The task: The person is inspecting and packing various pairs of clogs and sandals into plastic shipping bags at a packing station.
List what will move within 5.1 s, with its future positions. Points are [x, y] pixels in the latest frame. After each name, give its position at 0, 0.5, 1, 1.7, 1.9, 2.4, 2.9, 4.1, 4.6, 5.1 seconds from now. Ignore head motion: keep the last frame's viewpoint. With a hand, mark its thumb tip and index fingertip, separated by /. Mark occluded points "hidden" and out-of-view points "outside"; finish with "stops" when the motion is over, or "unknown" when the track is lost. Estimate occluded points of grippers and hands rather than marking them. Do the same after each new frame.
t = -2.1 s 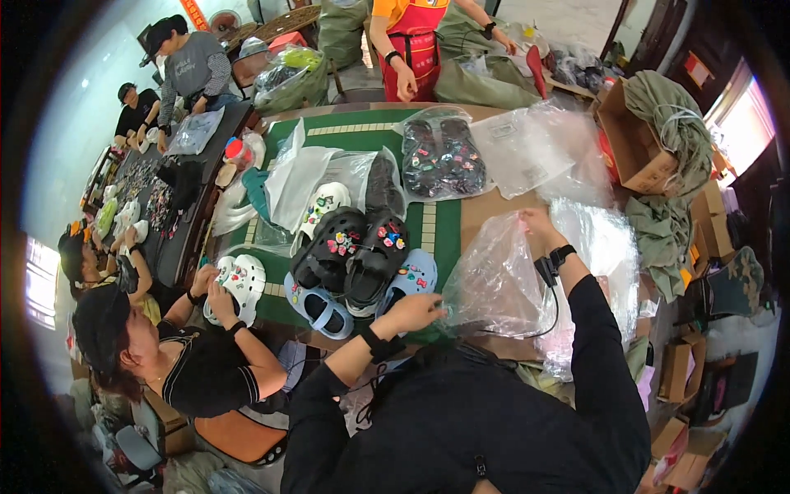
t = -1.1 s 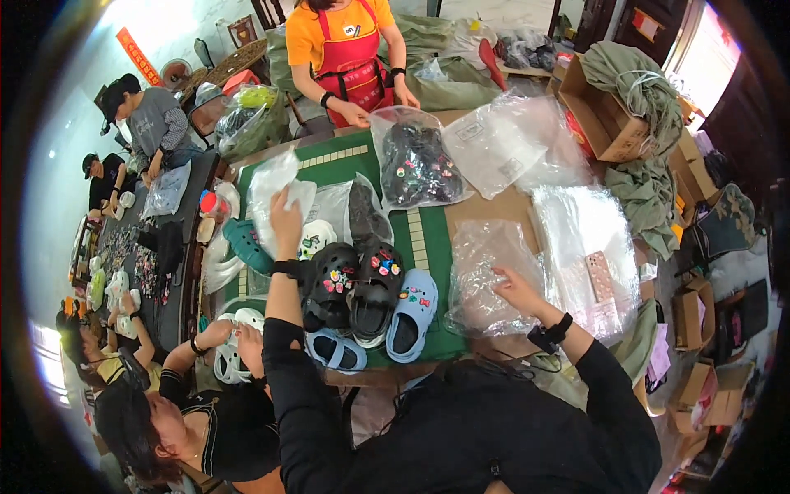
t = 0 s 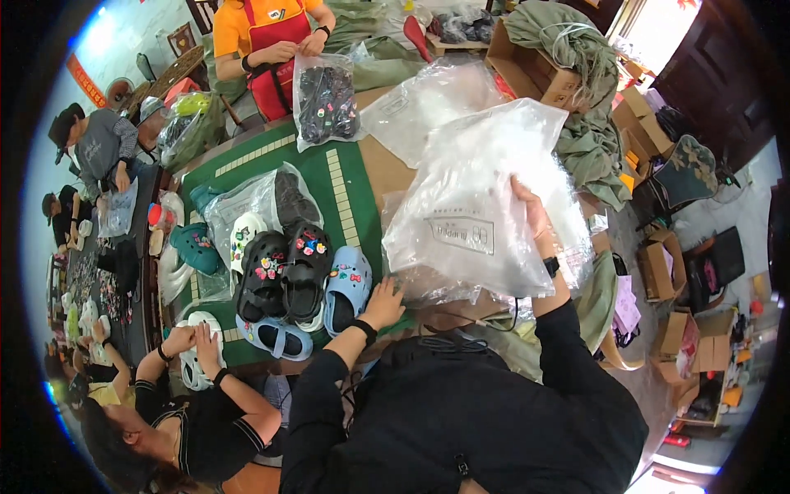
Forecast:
frosted plastic bag with printed label: [475, 207] [420, 258] [423, 246] stops
frosted plastic bag with printed label: [241, 207] [241, 207] [241, 207] [234, 208] [227, 204] [145, 214] [312, 292] [307, 253] [396, 209] [424, 194]
bagged pair of black clogs: [294, 200] [294, 200] [294, 200] [294, 200] [294, 200] [294, 200] [266, 214] [296, 156] stops
left hand: [403, 308]/[406, 287] [409, 333]/[406, 321] [306, 228]/[307, 218] [274, 217]/[267, 219] [250, 203]/[247, 201] [129, 270]/[125, 268] [300, 372]/[300, 366] [307, 338]/[307, 349] [335, 265]/[345, 258] [358, 244]/[343, 213]
right hand: [516, 180]/[494, 177] [460, 251]/[461, 242] [440, 297]/[434, 288] [430, 307]/[428, 300] [428, 296]/[425, 290] [333, 224]/[334, 220] [292, 231]/[322, 210] [329, 188]/[326, 189] [452, 197]/[439, 194] [455, 151]/[456, 166]

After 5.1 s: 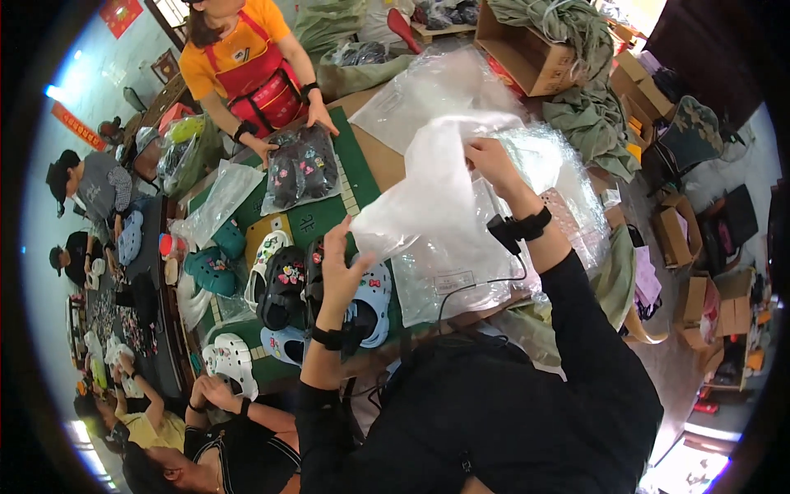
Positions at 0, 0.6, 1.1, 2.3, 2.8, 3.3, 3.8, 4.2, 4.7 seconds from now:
frosted plastic bag with printed label: [432, 198] [343, 206] [368, 223] [395, 162] [427, 86] [416, 108] [416, 107] [412, 112] [412, 112]
left hand: [372, 252]/[352, 223] [349, 248]/[355, 237] [414, 271]/[419, 274] [358, 196]/[367, 197] [426, 289]/[423, 280] [421, 314]/[422, 300] [421, 309]/[420, 294] [391, 281]/[382, 268] [307, 313]/[308, 308]
right hand: [458, 145]/[461, 160] [430, 226]/[444, 201] [430, 233]/[427, 211] [426, 148]/[420, 145] [449, 93]/[440, 92] [428, 141]/[432, 144] [440, 129]/[442, 126] [424, 193]/[419, 194] [415, 273]/[410, 268]

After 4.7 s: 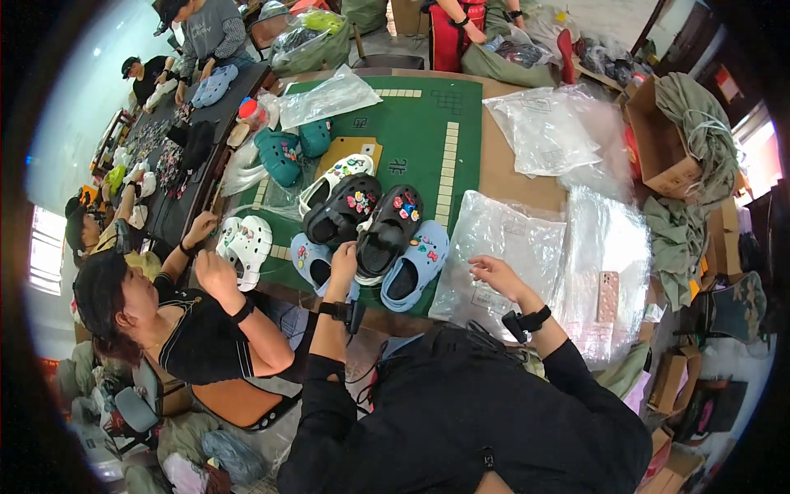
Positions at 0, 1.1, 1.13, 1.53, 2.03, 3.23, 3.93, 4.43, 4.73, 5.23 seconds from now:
frosted plastic bag with printed label: [500, 262] [500, 262] [500, 262] [500, 262] [500, 262] [500, 262] [500, 262] [501, 253] [515, 242] [511, 234]
black clog with flower charms: [342, 210] [344, 206] [349, 201] [420, 188] [498, 242] [480, 249] [497, 248] [565, 298] [510, 327] [502, 317]
black clog with colorful charms: [389, 230] [394, 227] [397, 226] [478, 230] [531, 271] [519, 264] [534, 260] [582, 321] [540, 310] [535, 298]
left hand: [353, 245]/[354, 241] [349, 219]/[347, 207] [348, 217]/[347, 207] [396, 209]/[405, 207] [475, 251]/[486, 252] [442, 328]/[454, 315] [448, 326]/[457, 308] [464, 290]/[484, 278] [476, 289]/[493, 274] [461, 277]/[483, 251]
right hand: [473, 271]/[469, 263] [408, 238]/[419, 222] [409, 239]/[421, 221] [497, 263]/[509, 235] [534, 288]/[548, 272] [477, 271]/[486, 270] [516, 266]/[521, 265] [586, 316]/[582, 304] [540, 339]/[539, 323] [532, 326]/[528, 311]

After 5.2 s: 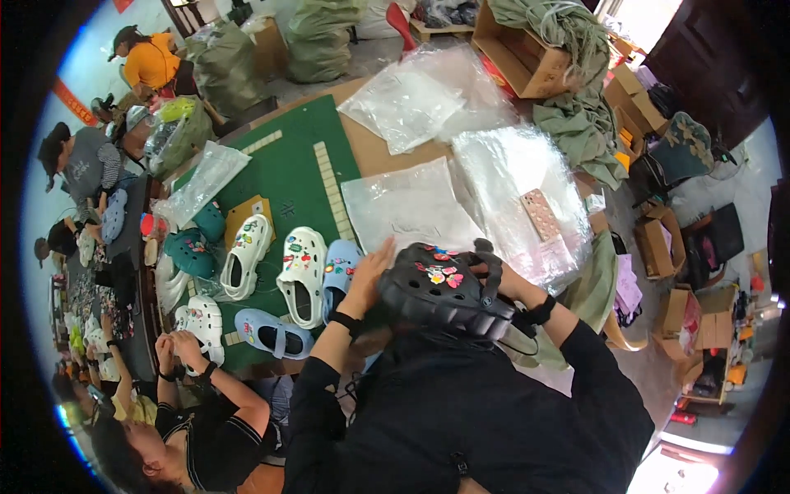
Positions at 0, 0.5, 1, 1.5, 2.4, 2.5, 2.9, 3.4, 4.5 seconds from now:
frosted plastic bag with printed label: [410, 216] [381, 216] [365, 225] [356, 228] [328, 247] [326, 249] [314, 257] [303, 240] [354, 233]
black clog with flower charms: [442, 293] [452, 279] [436, 276] [415, 265] [386, 275] [384, 276] [381, 286] [374, 269] [415, 235]
black clog with colorful charms: [463, 259] [477, 261] [466, 256] [454, 245] [430, 247] [429, 247] [423, 249] [423, 234] [433, 215]
left hand: [391, 277]/[395, 245] [400, 283]/[415, 250] [393, 268]/[392, 257] [409, 271]/[407, 255] [392, 253]/[386, 243] [391, 249]/[384, 239] [406, 239]/[406, 226] [413, 246]/[411, 218] [397, 274]/[396, 257]
right hand: [477, 285]/[467, 274] [474, 273]/[471, 270] [458, 274]/[460, 263] [449, 272]/[449, 266] [429, 288]/[428, 282] [428, 289]/[426, 284] [424, 295]/[424, 291] [420, 283]/[413, 277] [439, 236]/[441, 230]

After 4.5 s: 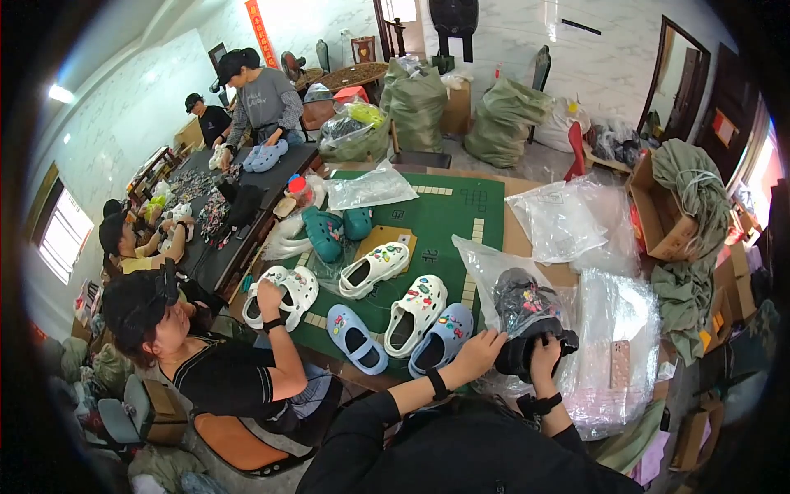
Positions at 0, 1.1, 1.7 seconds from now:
frosted plastic bag with printed label: [509, 294] [497, 319] [495, 316]
black clog with flower charms: [521, 327] [507, 341] [505, 338]
black clog with colorful charms: [543, 319] [526, 352] [525, 359]
left hand: [495, 349]/[503, 335] [485, 340]/[486, 332] [482, 338]/[482, 332]
right hand: [539, 337]/[542, 333] [526, 341]/[529, 326] [548, 352]/[536, 356]

